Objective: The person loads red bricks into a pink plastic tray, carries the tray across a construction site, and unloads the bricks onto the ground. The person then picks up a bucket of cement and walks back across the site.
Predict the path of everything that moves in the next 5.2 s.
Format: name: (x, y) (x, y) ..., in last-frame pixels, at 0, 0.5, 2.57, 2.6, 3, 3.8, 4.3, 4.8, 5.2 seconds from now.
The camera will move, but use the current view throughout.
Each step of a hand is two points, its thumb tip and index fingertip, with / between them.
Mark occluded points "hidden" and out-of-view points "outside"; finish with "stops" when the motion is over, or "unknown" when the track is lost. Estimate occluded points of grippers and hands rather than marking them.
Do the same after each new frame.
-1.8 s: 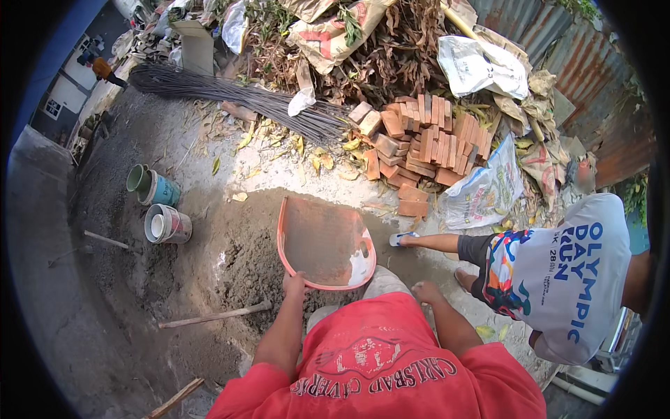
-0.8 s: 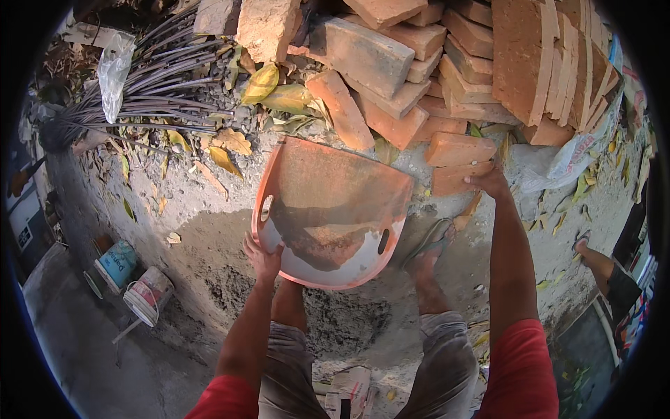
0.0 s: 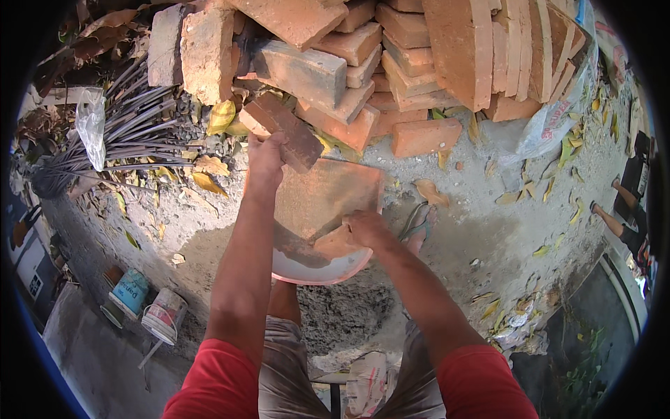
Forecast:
red brick: (340, 241) (324, 222) (324, 222) (324, 222) hidden hidden hidden hidden hidden
red brick: (281, 131) (298, 227) (316, 216) (316, 216) (316, 216) hidden hidden hidden hidden
red brick: (426, 137) (417, 140) (275, 210) (275, 210) (279, 226) (279, 226) (279, 226) hidden hidden
red brick: (340, 125) (340, 125) (357, 186) (362, 195) (335, 229) (344, 228) (344, 228) hidden hidden
grey-faced brick: (300, 71) (300, 71) (300, 71) (300, 71) (300, 71) (290, 74) (268, 188) (272, 228) (279, 232)
red brick: (349, 104) (349, 104) (349, 104) (349, 104) (349, 104) (357, 95) (343, 220) (319, 225) (319, 225)
red brick: (293, 17) (293, 17) (293, 17) (293, 17) (293, 17) (293, 17) (293, 17) (293, 17) (314, 73)
left hand: (286, 138)/(271, 124) (292, 233)/(290, 210) (309, 223)/(285, 196) (309, 225)/(286, 197) (308, 248)/(306, 250) (337, 84)/(292, 98) (270, 225)/(264, 180) (276, 244)/(258, 219) outside
right hand: (352, 237)/(349, 215) (436, 153)/(436, 121) (383, 202)/(396, 203) (384, 216)/(397, 212) (349, 214)/(362, 194) (362, 93)/(362, 98) (360, 226)/(376, 209) (339, 121)/(353, 114) (350, 88)/(346, 88)

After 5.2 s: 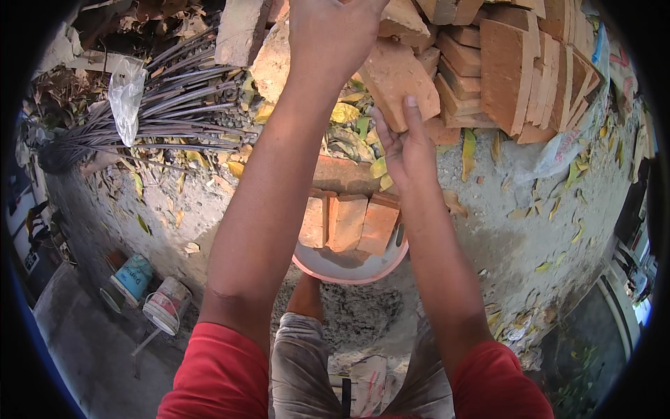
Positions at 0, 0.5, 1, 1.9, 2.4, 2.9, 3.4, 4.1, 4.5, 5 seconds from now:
red brick: (398, 84) (388, 227) (403, 225) hidden hidden hidden hidden hidden hidden hidden
red brick: hidden outside (323, 100) (358, 235) stops
red brick: (505, 75) (505, 75) (506, 73) (391, 221) (391, 228) stops
broken half brick: hidden hidden (529, 33) (529, 33) (517, 47) (355, 228) (336, 276) (330, 261) stops
broken half brick: hidden hidden hidden (522, 88) (525, 99) (401, 240) (364, 281) (368, 268) stops
pale purple brick: (242, 29) (242, 29) (242, 29) (242, 29) (242, 29) (242, 29) (242, 29) (249, 20) (316, 148) (339, 179)
pale orange brick: (272, 63) (272, 63) (272, 63) (272, 63) (272, 63) (272, 63) (272, 63) (298, 37) (369, 145) (379, 176)
left hand: outside outside (322, 152)/(315, 120) (394, 126)/(380, 97) (530, 58)/(486, 31) (347, 246)/(343, 227) (331, 287)/(341, 275) (283, 15)/outside (308, 173)/(302, 125) (343, 187)/(353, 168)
right hand: (411, 100)/(401, 99) (392, 224)/(398, 205) (486, 111)/(532, 115) (381, 240)/(407, 224) (507, 103)/(531, 84) (408, 248)/(415, 233) (377, 290)/(367, 276) (287, 43)/(358, 41) (379, 163)/(378, 119) (388, 179)/(384, 159)

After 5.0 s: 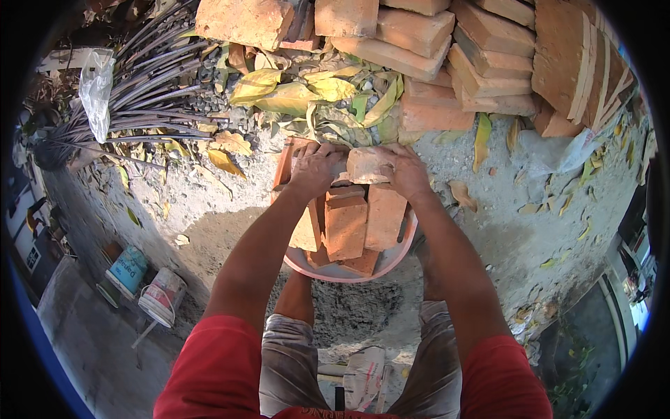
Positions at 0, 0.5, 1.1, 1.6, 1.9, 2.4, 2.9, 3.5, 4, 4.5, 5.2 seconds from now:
pale orange brick: (371, 166) (370, 186) (399, 183) (387, 184) (363, 188) (363, 188) hidden hidden hidden hidden hidden
yellowish orange brick: (243, 20) (243, 20) (243, 20) (243, 15) (243, 51) (338, 184) (325, 183) stops
red brick: hidden outside outside outside (299, 40) (364, 149) (417, 202) stops
purple-grey brick: hidden hidden hidden (284, 6) (284, 6) (284, 6) outside (289, 17) (375, 199) (366, 199) (366, 199)
soot-darkened red brick: (347, 17) (347, 17) (347, 17) (347, 17) (347, 17) (347, 17) (347, 17) (379, 57) (395, 271) (381, 237) (383, 247)
purple-grey brick: hidden hidden hidden hidden (223, 16) (223, 16) (223, 16) (223, 16) (223, 16) outside (327, 180)
orange brick: hidden hidden hidden hidden hidden hidden hidden hidden hidden (300, 20) (267, 21)
left hand: (330, 177)/(340, 155) (356, 178)/(354, 165) (337, 188)/(341, 164) outside/(198, 36) (290, 76)/(222, 53) (327, 193)/(339, 161) (313, 13)/outside (317, 20)/(262, 2) (359, 211)/(378, 176) (290, 13)/(224, 2) (327, 206)/(313, 159)
right hand: (381, 168)/(376, 145) (371, 202)/(377, 170) (378, 189)/(383, 165) (377, 174)/(379, 159) outside (381, 178)/(394, 116) (368, 157)/(396, 110) (392, 90)/(429, 48) (404, 290)/(412, 261) (353, 257)/(403, 240) (294, 35)/outside

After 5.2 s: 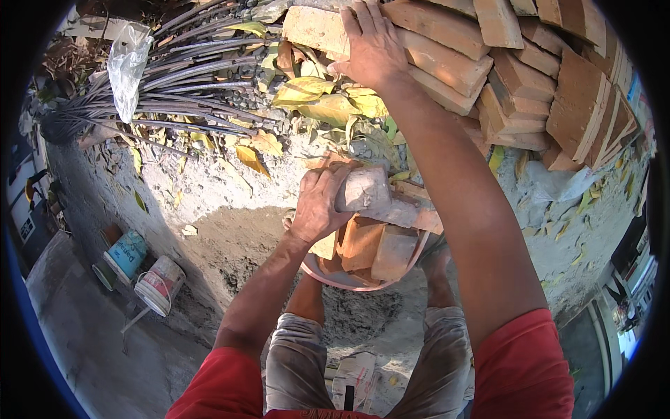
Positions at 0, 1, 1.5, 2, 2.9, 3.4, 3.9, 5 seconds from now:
pink plastic tray: (361, 230) (361, 230) (357, 230) (364, 234) (133, 349) (80, 305) (65, 272) (45, 228)
purple-grey brick: (361, 191) (248, 96) stops
orange brick: (319, 31) (376, 251) (253, 65) stops
left hand: (354, 214)/(348, 170) (287, 215)/(284, 211) (289, 190)/(300, 193) (302, 225)/(302, 216) (127, 377)/(149, 362) (102, 339)/(110, 327) (84, 303)/(88, 294) (51, 249)/(55, 244)
right hand: (343, 50)/(351, 9) (357, 278)/(393, 256) (412, 231)/(406, 238) (423, 236)/(414, 246) (136, 378)/(177, 362) (51, 269)/(64, 252) (45, 242)/(50, 230) (39, 208)/(43, 200)

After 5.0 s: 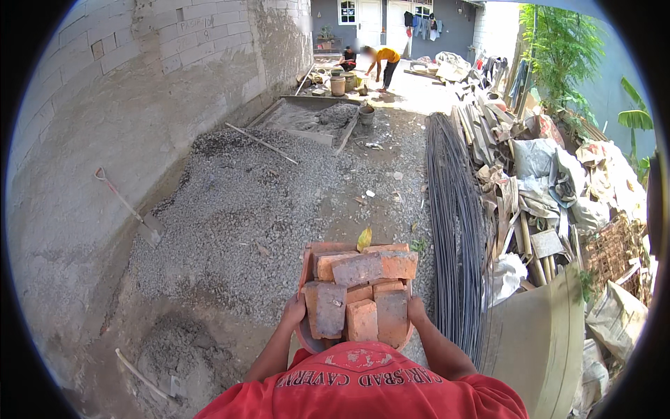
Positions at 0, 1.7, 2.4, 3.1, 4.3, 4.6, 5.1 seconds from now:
pink plastic tray: (356, 299) (409, 105) (422, 87) (425, 73) (410, 60) (402, 56) (389, 50)
left hand: (303, 292)/(305, 297) (391, 98)/(390, 103) (410, 81)/(409, 85) (414, 69)/(413, 72) (403, 57)/(402, 59) (396, 53)/(395, 56) (383, 49)/(382, 52)
right hand: (405, 293)/(406, 306) (426, 109)/(426, 118) (437, 91)/(437, 98) (435, 76)/(435, 81) (418, 63)/(419, 66) (411, 58)/(410, 60) (395, 51)/(395, 54)

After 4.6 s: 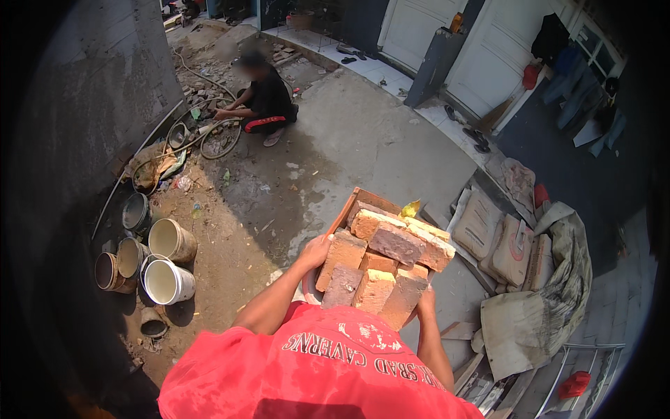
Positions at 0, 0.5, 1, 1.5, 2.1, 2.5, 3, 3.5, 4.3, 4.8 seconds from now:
pink plastic tray: (375, 262) (374, 138) (352, 76) (333, 42) (297, 28) (266, 25) (223, 33) (191, 42) (150, 70) (121, 87)
left hand: (332, 236)/(330, 237) (334, 122)/(330, 131) (324, 64)/(322, 72) (312, 36)/(310, 43) (280, 23)/(279, 29) (249, 23)/(249, 29) (214, 33)/(215, 39) (180, 46)/(181, 51) (143, 67)/(145, 70) (115, 90)/(117, 94)
right hand: (425, 280)/(416, 283) (413, 144)/(410, 156) (383, 80)/(382, 89) (358, 42)/(357, 49) (319, 26)/(318, 29) (282, 21)/(283, 25) (234, 26)/(236, 30) (199, 35)/(200, 39) (158, 67)/(159, 69) (124, 82)/(128, 86)

